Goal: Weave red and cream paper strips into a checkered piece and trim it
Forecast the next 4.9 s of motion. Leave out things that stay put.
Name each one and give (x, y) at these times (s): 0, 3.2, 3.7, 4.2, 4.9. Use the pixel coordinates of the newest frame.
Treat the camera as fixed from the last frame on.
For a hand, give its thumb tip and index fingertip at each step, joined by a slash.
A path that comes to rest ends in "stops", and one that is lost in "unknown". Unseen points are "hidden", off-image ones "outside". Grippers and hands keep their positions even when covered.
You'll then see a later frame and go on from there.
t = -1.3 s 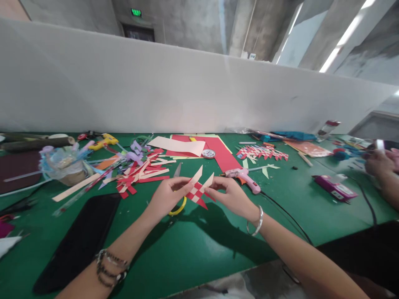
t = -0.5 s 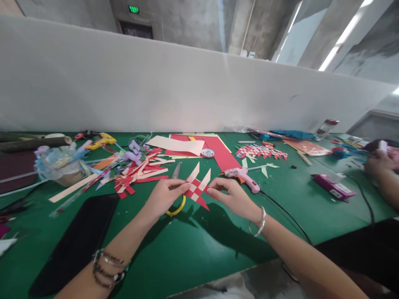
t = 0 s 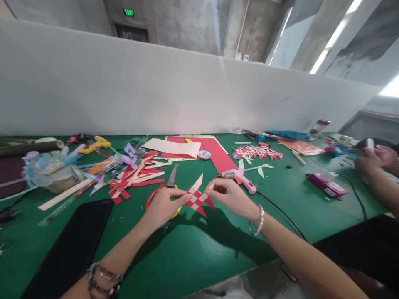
red and cream woven paper piece: (197, 199) (239, 155) hidden hidden hidden
long red paper sheet: (218, 156) (218, 156) (220, 159) (214, 144) (197, 103)
left hand: (193, 195)/(193, 203) (179, 253)/(188, 269) unknown
right hand: (203, 191)/(207, 198) (229, 144)/(226, 145) (216, 151)/(217, 148) unknown

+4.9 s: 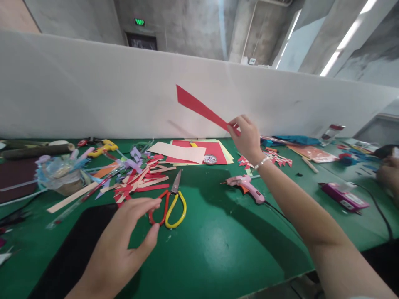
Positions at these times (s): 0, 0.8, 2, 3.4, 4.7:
long red paper sheet: (204, 110) (198, 247) (201, 242) (200, 244) (194, 251)
left hand: (150, 223)/(157, 211) (188, 295)/(192, 259) (177, 231)/(170, 239) outside/(188, 259) (167, 248)/(163, 234)
right hand: (231, 127)/(228, 129) (221, 258)/(218, 262) (212, 227)/(216, 231) (215, 226)/(217, 232) (209, 236)/(212, 240)

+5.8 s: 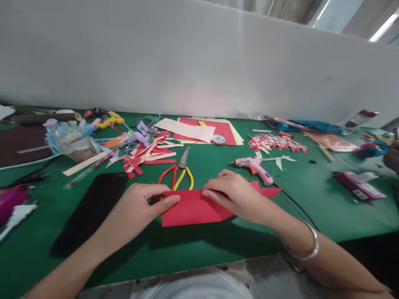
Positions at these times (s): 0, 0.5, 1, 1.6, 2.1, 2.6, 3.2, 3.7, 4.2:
long red paper sheet: (201, 207) (200, 206) (194, 207) (193, 212) (187, 209) (192, 212) (195, 211) stops
left hand: (179, 197)/(165, 211) (179, 194)/(165, 211) (173, 195)/(165, 209) (192, 198)/(183, 207) (173, 196)/(169, 206) (181, 203)/(180, 212) (182, 201)/(180, 205) (169, 202)/(165, 210) (164, 204)/(173, 205)
right hand: (202, 191)/(205, 200) (200, 190)/(208, 199) (203, 197)/(211, 198) (199, 199)/(206, 203) (218, 195)/(223, 200) (215, 199)/(224, 201) (220, 197)/(229, 200) (226, 195)/(234, 198) (226, 195)/(234, 198)

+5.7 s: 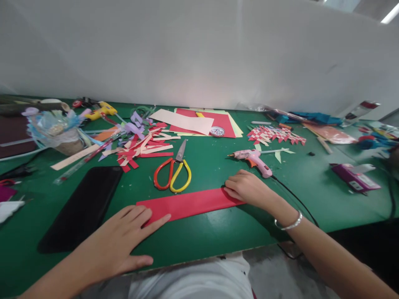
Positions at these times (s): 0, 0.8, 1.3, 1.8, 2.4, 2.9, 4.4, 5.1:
long red paper sheet: (192, 203) (197, 201) (196, 202) (196, 202) (199, 203) (185, 200) (202, 185) (196, 203)
left hand: (150, 254)/(167, 219) (150, 266)/(168, 222) (156, 242)/(167, 223) (183, 217)/(185, 204) (200, 188)/(191, 199) (154, 196)/(152, 201) unknown
right hand: (226, 187)/(232, 191) (195, 245)/(185, 216) (255, 209)/(242, 206) (210, 212)/(207, 204) (208, 187)/(208, 195) (251, 173)/(248, 183) (221, 187)/(233, 195) (202, 195)/(208, 201)

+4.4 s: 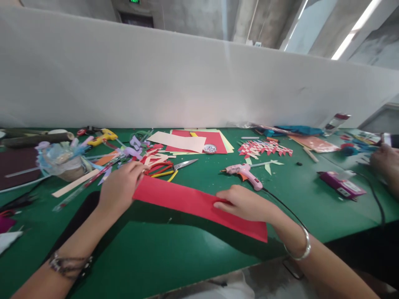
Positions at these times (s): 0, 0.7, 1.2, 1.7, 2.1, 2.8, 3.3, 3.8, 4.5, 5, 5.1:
long red paper sheet: (196, 203) (191, 221) (192, 220) (220, 201) (192, 212) (178, 206) (184, 211) (187, 217) (193, 205) (194, 217) (194, 225)
right hand: (214, 204)/(226, 211) (196, 212)/(203, 219) (199, 206)/(212, 215) (230, 191)/(241, 200) (205, 200)/(206, 204) (234, 185)/(235, 194) (201, 205)/(209, 213) (203, 210)/(220, 219) (218, 207)/(222, 210) (204, 208)/(209, 213) (200, 211)/(207, 217)

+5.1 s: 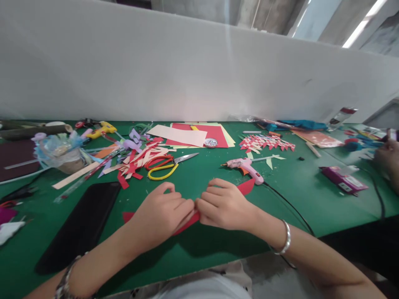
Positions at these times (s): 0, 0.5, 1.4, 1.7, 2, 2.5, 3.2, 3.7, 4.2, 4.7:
long red paper sheet: (194, 218) (168, 210) (185, 211) (189, 193) (198, 183) (187, 207) (177, 216) (182, 205) stops
left hand: (190, 203)/(181, 218) (166, 203)/(159, 212) (176, 200)/(170, 209) (126, 189)/(121, 198) (105, 168)/(108, 170) (184, 189)/(192, 187) (202, 187)/(186, 193) (186, 159)/(182, 148) (195, 128)/(198, 134) (188, 124)/(185, 131)
right hand: (200, 204)/(208, 210) (244, 174)/(244, 183) (202, 204)/(212, 212) (227, 184)/(236, 193) (228, 182)/(224, 187) (209, 170)/(196, 180) (204, 156)/(213, 143) (206, 139)/(207, 134) (198, 133)/(200, 129) (196, 130)/(198, 134)

